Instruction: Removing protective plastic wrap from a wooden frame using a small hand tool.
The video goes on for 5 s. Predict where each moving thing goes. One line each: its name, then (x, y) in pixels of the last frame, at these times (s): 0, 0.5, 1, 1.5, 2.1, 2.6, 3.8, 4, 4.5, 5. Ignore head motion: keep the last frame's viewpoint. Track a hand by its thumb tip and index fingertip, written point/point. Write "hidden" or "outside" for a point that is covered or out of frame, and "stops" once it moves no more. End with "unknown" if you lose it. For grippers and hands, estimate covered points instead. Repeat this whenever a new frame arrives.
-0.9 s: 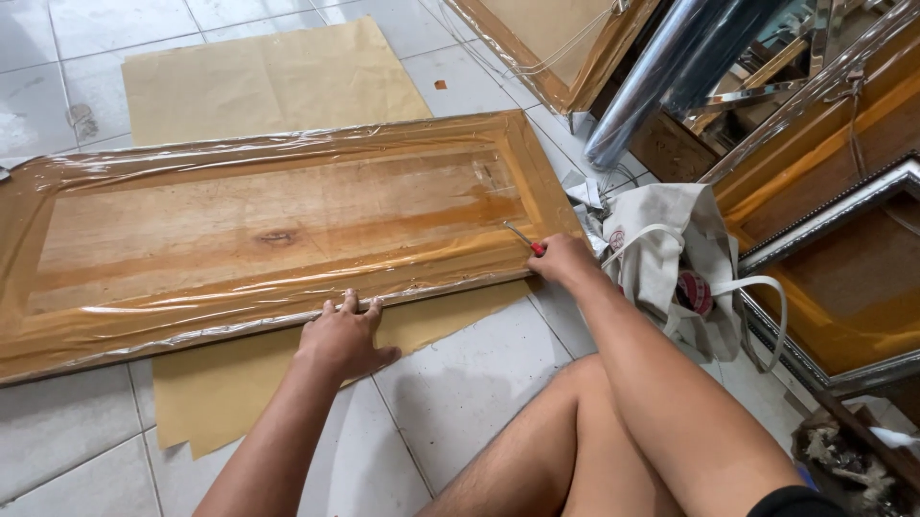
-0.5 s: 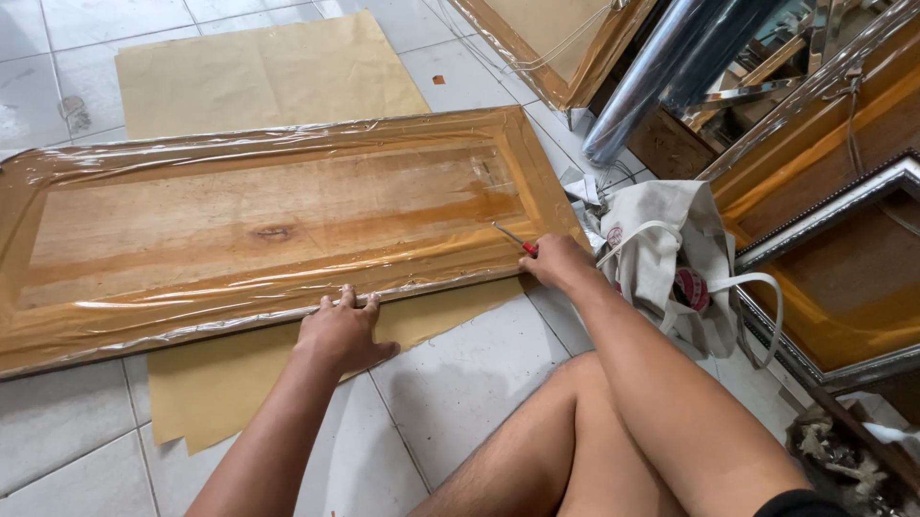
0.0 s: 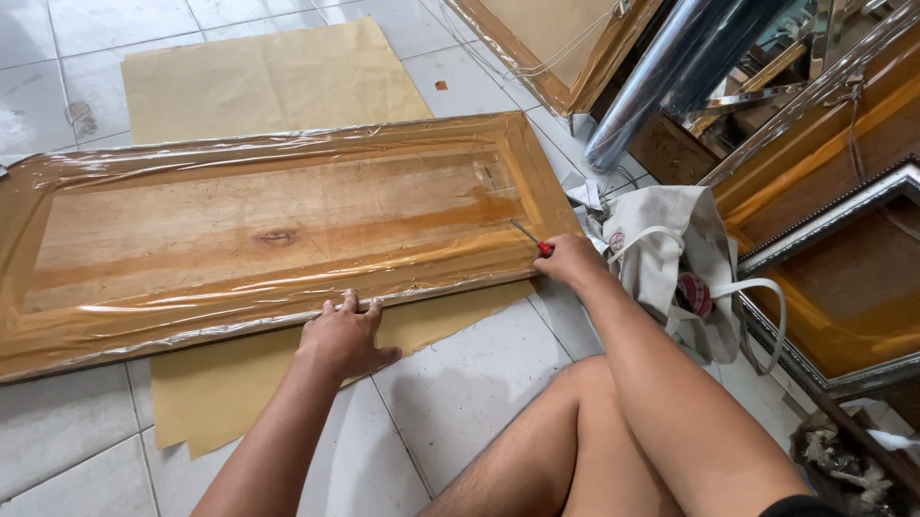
red-handled screwdriver: (540, 244) (523, 244) (486, 291) (482, 297) (478, 291) (458, 270) (456, 267) (453, 273) (456, 266) (449, 275)
right hand: (535, 264)/(540, 263) (518, 262)/(526, 267) (497, 302)/(491, 294) (488, 297)/(486, 312) (478, 292)/(483, 307) (449, 283)/(453, 274) (458, 281)/(461, 280) (454, 284)/(463, 282) (450, 278)/(456, 274) (447, 285)/(461, 283)

